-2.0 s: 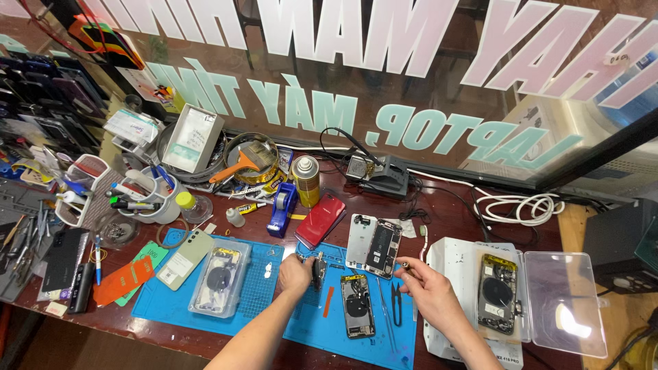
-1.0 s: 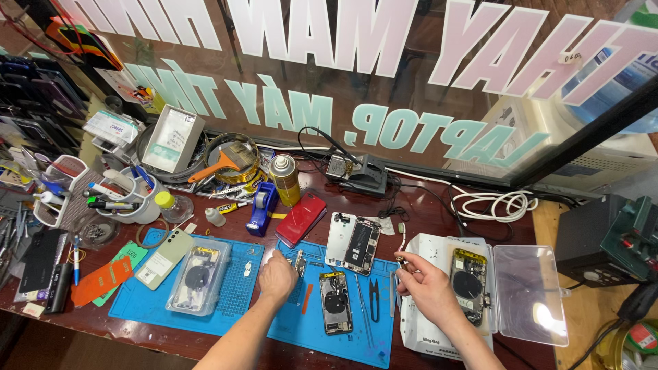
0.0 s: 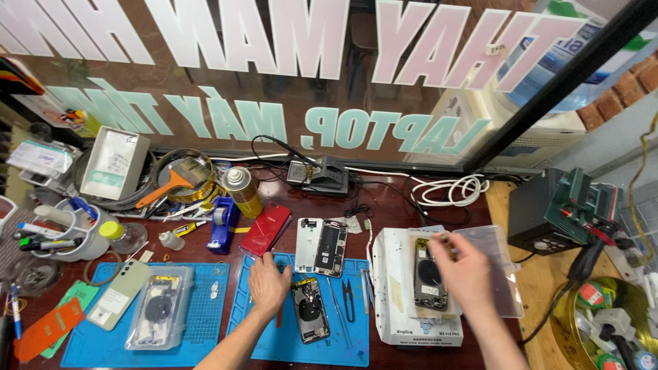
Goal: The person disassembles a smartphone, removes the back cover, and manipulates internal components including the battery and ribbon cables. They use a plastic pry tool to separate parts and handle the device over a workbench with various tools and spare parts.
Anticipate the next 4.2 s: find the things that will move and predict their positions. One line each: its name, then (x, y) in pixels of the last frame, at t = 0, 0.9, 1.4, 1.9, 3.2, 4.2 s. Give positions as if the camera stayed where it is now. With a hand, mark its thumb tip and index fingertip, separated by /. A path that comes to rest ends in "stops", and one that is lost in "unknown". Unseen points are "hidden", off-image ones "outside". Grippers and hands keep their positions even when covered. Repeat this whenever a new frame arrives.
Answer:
clear plastic case holding a phone chassis: (432, 274) (428, 277) (431, 264) (392, 248) (142, 315) (160, 310)
red smartphone: (265, 228) (265, 228) (265, 228) (265, 228) (265, 228) (302, 232)
thin brown pry tool: (447, 245) (459, 275) (469, 270) (427, 253) (237, 304) (233, 297)
left hand: (288, 268)/(272, 256) (407, 261)/(407, 264) (405, 252)/(415, 257) (365, 233)/(380, 239) (159, 281)/(151, 272) (302, 257)/(278, 223)
right hand: (435, 247)/(436, 241) (433, 285)/(449, 270) (439, 271)/(440, 266) (410, 246)/(407, 255) (240, 293)/(245, 290) (326, 250)/(325, 245)

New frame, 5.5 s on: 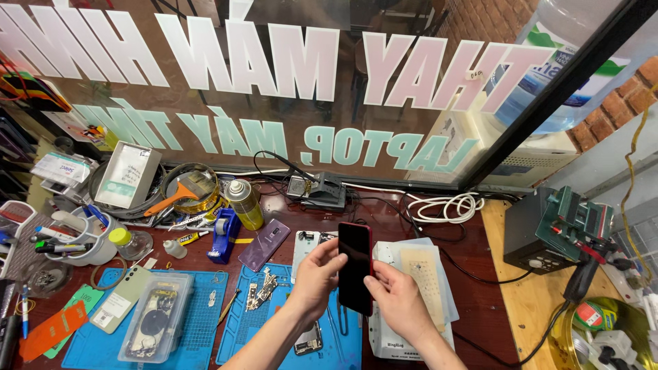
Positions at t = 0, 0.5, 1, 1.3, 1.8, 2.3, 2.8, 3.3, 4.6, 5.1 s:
red smartphone: (355, 267) (373, 266) (377, 262) (377, 258) (376, 260) (385, 259) (402, 255) (431, 289) stops
left hand: (346, 256)/(346, 239) (355, 266)/(358, 254) (353, 260)/(370, 257) (357, 261)/(370, 256) (359, 265)/(368, 248) (354, 258)/(364, 261) (374, 272)/(381, 258) (431, 307)/(438, 297) (300, 262)/(288, 258) (297, 259)/(290, 258)
right hand: (365, 278)/(360, 265) (383, 275)/(379, 265) (404, 266)/(395, 249) (393, 267)/(390, 248) (395, 268)/(392, 250) (408, 269)/(402, 256) (417, 253)/(433, 230) (434, 266)/(445, 250) (370, 269)/(380, 250) (340, 277)/(343, 270)

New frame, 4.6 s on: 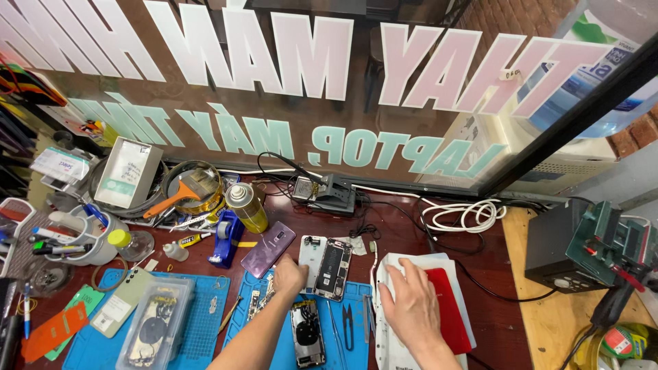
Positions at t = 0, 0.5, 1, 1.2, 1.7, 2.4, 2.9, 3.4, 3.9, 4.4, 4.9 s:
red smartphone: (448, 308) (448, 308) (444, 324) (430, 317) (431, 301) (249, 349) (258, 345) stops
open phone body with black battery: (333, 268) (333, 268) (333, 268) (333, 268) (333, 268) (329, 265) (325, 265) (373, 258) (444, 303) (457, 317) (462, 323)
white phone screen panel: (311, 262) (308, 260) (306, 256) (304, 258) (304, 258) (304, 258) (304, 258) (309, 258) (369, 244) (407, 260) (450, 253)
left hand: (306, 269)/(294, 264) (304, 264)/(296, 263) (314, 262)/(312, 258) (341, 263)/(340, 263) (393, 285)/(393, 277) (255, 351)/(256, 331) (279, 299)/(275, 291) (307, 267)/(295, 258) (359, 265)/(365, 248) (393, 269)/(396, 259) (458, 259)/(451, 235)
right hand: (382, 287)/(393, 267) (349, 293)/(352, 285) (397, 286)/(417, 268) (407, 297)/(435, 273) (414, 271)/(437, 253) (321, 272)/(348, 250) (324, 275)/(346, 262) (380, 273)/(380, 265) (451, 312)/(448, 305) (463, 315)/(475, 314) (468, 270)/(464, 260)

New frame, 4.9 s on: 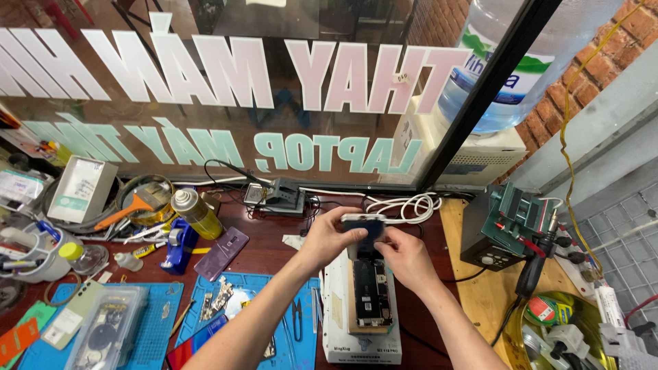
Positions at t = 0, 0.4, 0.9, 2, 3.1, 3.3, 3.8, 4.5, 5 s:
white phone screen panel: (363, 231) (389, 246) (384, 262) (379, 232) (376, 232) (378, 238) (381, 248) stops
left hand: (363, 233)/(360, 215) (356, 271)/(351, 261) (354, 271)/(351, 259) (370, 249)/(373, 247) (366, 246)/(369, 246) (366, 250)/(370, 246) (367, 255)/(372, 248) unknown
right hand: (376, 244)/(375, 237) (397, 250)/(390, 250) (393, 262)/(392, 269) (387, 242)/(386, 234) (384, 273)/(381, 267) (384, 277)/(381, 269) (391, 279)/(388, 266) (389, 279)/(387, 267) (384, 281)/(382, 268)

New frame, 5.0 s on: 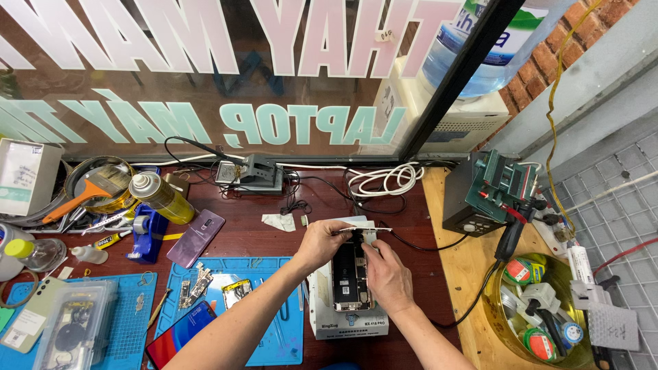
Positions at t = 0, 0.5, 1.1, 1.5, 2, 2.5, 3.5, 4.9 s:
white phone screen panel: (364, 229) (360, 221) (302, 213) (324, 218) (272, 221) (248, 241) (255, 242) (255, 242)
left hand: (350, 234)/(354, 228) (347, 230)/(350, 227) (307, 229)/(312, 229) (327, 234)/(330, 234) (275, 233)/(271, 228) (254, 253)/(249, 252) (352, 283)/(366, 273) (352, 281)/(352, 274)
right hand: (369, 259)/(366, 245) (371, 257)/(367, 245) (368, 265)/(371, 258) (369, 278)/(366, 274) (372, 278)/(367, 278) (366, 282)/(364, 279) (372, 276)/(370, 268) (369, 275)/(364, 261)

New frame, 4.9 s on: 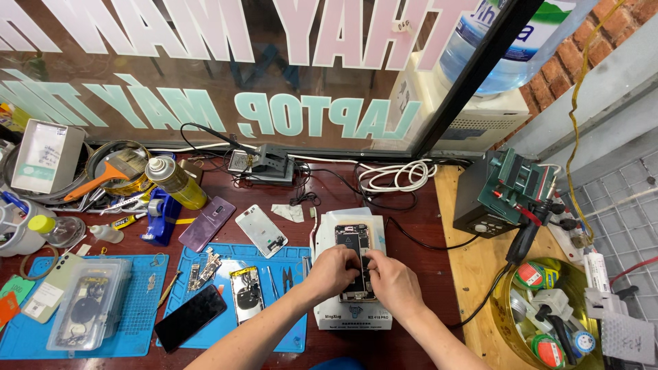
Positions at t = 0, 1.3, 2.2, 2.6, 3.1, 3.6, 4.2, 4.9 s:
right hand: (374, 270)/(369, 255) (374, 272)/(371, 247) (372, 275)/(368, 245) (375, 273)/(364, 246) (376, 271)/(361, 244) (375, 276)/(364, 249) (372, 269)/(357, 246) (385, 255)/(380, 239)

